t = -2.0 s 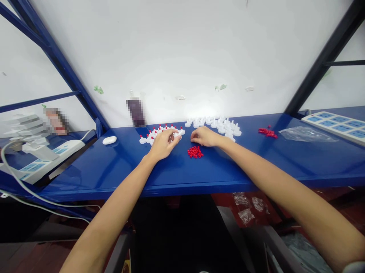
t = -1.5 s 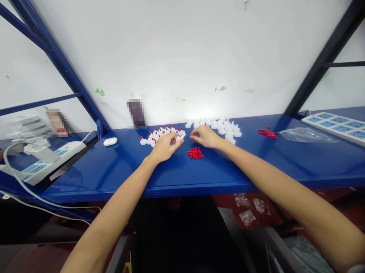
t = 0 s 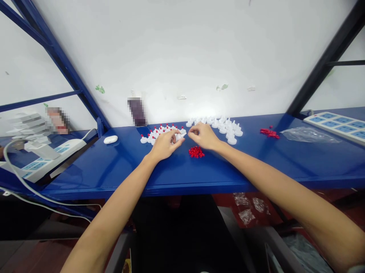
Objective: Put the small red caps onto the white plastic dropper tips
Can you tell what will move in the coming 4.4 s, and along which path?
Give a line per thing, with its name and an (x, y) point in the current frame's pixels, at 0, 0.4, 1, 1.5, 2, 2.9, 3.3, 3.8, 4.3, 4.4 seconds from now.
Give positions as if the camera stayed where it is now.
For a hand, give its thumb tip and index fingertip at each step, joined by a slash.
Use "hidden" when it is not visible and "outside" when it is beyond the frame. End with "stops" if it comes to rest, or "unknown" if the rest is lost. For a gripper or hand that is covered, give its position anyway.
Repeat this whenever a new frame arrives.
small red cap: hidden hidden hidden hidden hidden hidden (195, 120) (187, 130) stops
right hand: (190, 133)/(189, 137) (195, 132)/(194, 136) (198, 128)/(198, 132) (277, 122)/(265, 119) (273, 126)/(265, 124) (252, 114)/(251, 113) (195, 122)/(196, 122) (186, 130)/(189, 130) stops

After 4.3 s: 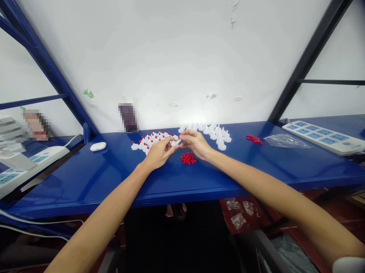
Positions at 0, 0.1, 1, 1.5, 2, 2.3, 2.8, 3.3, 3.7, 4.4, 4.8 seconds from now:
white plastic dropper tip: (175, 143) (175, 143) (173, 140) (174, 144) (180, 146) (181, 150) (180, 155) (182, 157) (181, 163) (180, 146) (176, 146)
small red cap: (180, 139) (181, 138) (179, 138) (178, 140) (180, 144) (180, 146) (181, 151) (182, 153) (181, 157) hidden hidden
left hand: (178, 146)/(177, 142) (178, 147)/(177, 142) (176, 144)/(174, 140) (177, 145)/(173, 149) (178, 150)/(178, 149) (178, 154)/(177, 151) (178, 158)/(179, 152) (181, 161)/(180, 157) (179, 166)/(177, 159) (175, 150)/(183, 142) (173, 148)/(179, 145)
right hand: (179, 137)/(182, 136) (180, 138)/(182, 137) (180, 139)/(179, 140) (174, 153)/(176, 143) (178, 148)/(180, 146) (180, 152)/(181, 150) (180, 157)/(182, 154) (181, 161)/(182, 158) (180, 167)/(181, 161) (180, 151)/(176, 143) (195, 134)/(193, 138)

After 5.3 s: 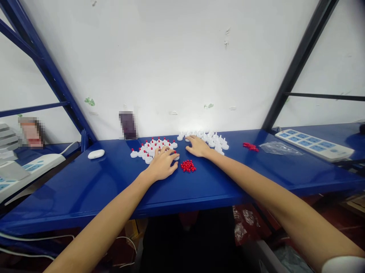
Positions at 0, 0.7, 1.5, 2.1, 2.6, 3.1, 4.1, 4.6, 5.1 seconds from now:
white plastic dropper tip: hidden (185, 144) (176, 147) (173, 152) stops
small red cap: hidden hidden hidden hidden hidden (180, 162) (177, 147) stops
left hand: (177, 162)/(179, 157) (170, 157)/(171, 150) (173, 148)/(175, 146) (170, 151)/(173, 148) (170, 152)/(174, 149) (169, 153)/(172, 150) (170, 156)/(173, 154) stops
right hand: (187, 147)/(185, 138) (186, 146)/(181, 141) (181, 144)/(180, 143) (182, 163)/(181, 163) (181, 161)/(180, 165) (181, 162)/(179, 164) (178, 146)/(178, 150) (178, 148)/(178, 151) (178, 147)/(183, 154)

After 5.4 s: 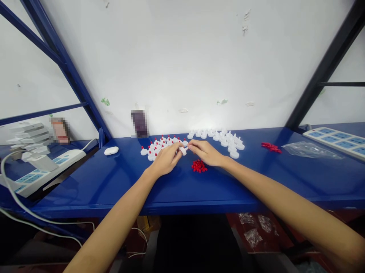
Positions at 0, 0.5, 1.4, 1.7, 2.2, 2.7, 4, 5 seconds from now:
white plastic dropper tip: (184, 150) (182, 147) (180, 147) (181, 147) (185, 153) (185, 153) (188, 160) (185, 156)
left hand: (181, 153)/(184, 152) (178, 148)/(180, 153) (180, 149)/(175, 157) (181, 150)/(176, 156) (190, 158)/(180, 158) (184, 155)/(183, 158) (191, 162)/(185, 160) unknown
right hand: (188, 147)/(189, 153) (188, 148)/(185, 147) (186, 150)/(185, 151) (187, 150)/(186, 153) (187, 148)/(189, 153) (185, 161)/(188, 154) (184, 165)/(187, 166) (182, 158)/(189, 165)

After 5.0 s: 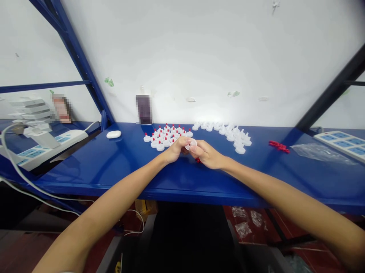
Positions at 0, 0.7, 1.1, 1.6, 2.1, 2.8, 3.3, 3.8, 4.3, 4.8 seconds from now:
white plastic dropper tip: hidden hidden hidden hidden hidden hidden hidden hidden (205, 141) (192, 133)
right hand: (189, 146)/(194, 154) (189, 152)/(195, 157) (192, 147)/(195, 141) (197, 145)/(194, 140) (201, 138)/(199, 135) (191, 124)/(195, 121) (192, 129)/(194, 128) (203, 143)/(204, 139) (203, 143)/(207, 139) (195, 129)/(202, 134)

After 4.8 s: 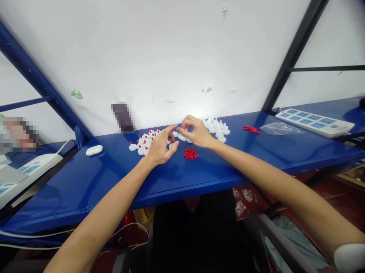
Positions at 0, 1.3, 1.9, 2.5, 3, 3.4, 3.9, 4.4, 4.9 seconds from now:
white plastic dropper tip: (176, 133) (173, 135) (182, 146) (173, 133) (173, 133) (173, 134) (173, 133) (173, 135) (174, 137)
small red cap: hidden (194, 147) (184, 122) (178, 125) (180, 125) (177, 126) (176, 129) (174, 130) hidden
left hand: (178, 142)/(178, 127) (174, 139)/(177, 133) (182, 147)/(185, 146) (173, 137)/(174, 130) (175, 138)/(175, 130) (176, 138)/(175, 130) (176, 138)/(175, 131) (171, 137)/(175, 131) (173, 140)/(174, 133)
right hand: (178, 129)/(185, 133) (197, 149)/(195, 149) (186, 124)/(186, 124) (179, 126)/(179, 126) (181, 125)/(181, 126) (177, 127)/(177, 128) (177, 130)/(176, 131) (175, 140)/(174, 132) (175, 140)/(171, 135)

